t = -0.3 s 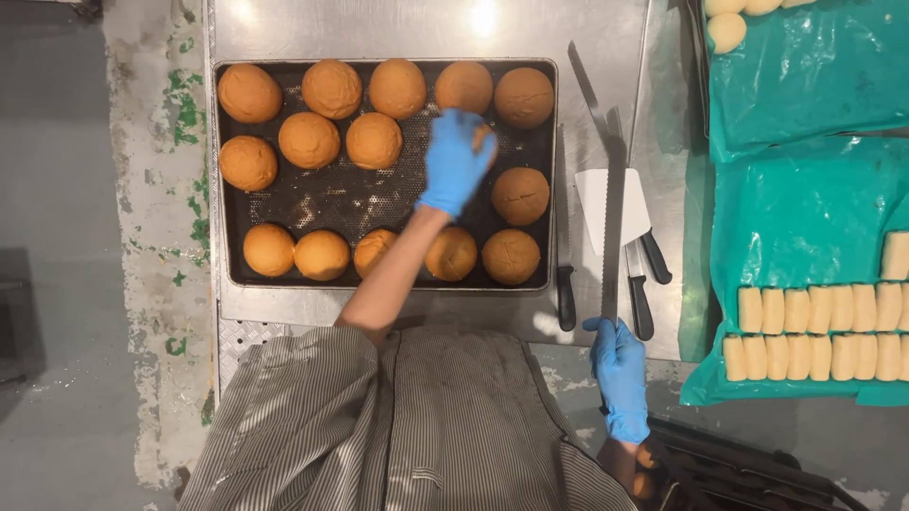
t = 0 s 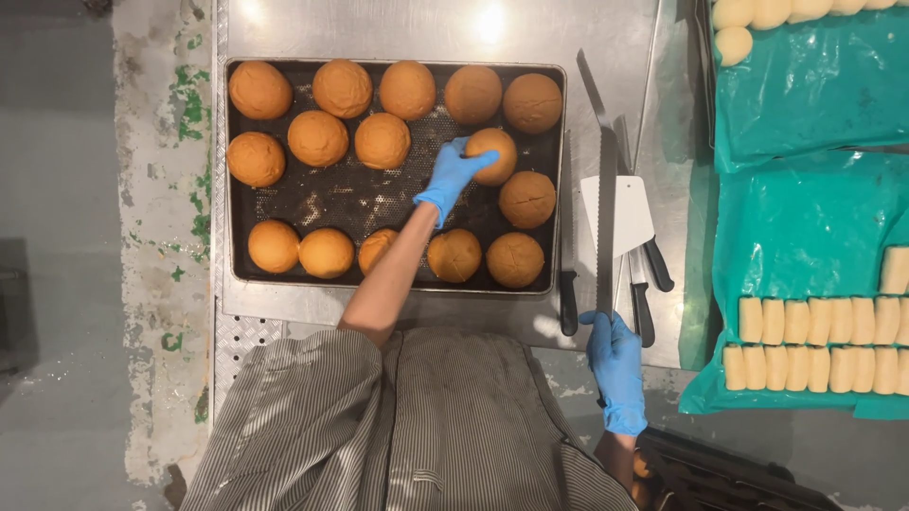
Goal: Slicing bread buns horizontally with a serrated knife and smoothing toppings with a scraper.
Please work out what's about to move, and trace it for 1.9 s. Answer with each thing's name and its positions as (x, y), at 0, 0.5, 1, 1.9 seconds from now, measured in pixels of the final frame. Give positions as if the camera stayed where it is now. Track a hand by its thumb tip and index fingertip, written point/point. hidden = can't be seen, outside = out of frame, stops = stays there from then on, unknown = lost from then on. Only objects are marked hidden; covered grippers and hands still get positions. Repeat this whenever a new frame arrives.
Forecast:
round golden bread bun: (490, 156) (466, 166) (453, 181) (420, 179)
long serrated bread knife: (605, 237) (530, 176) (480, 151) (454, 206)
left hand: (495, 152)/(475, 135) (432, 137)/(476, 135) (421, 161)/(464, 130) (391, 173)/(423, 132)
right hand: (597, 317)/(579, 322) (533, 269)/(520, 268) (493, 251)/(485, 252) (475, 295)/(467, 298)

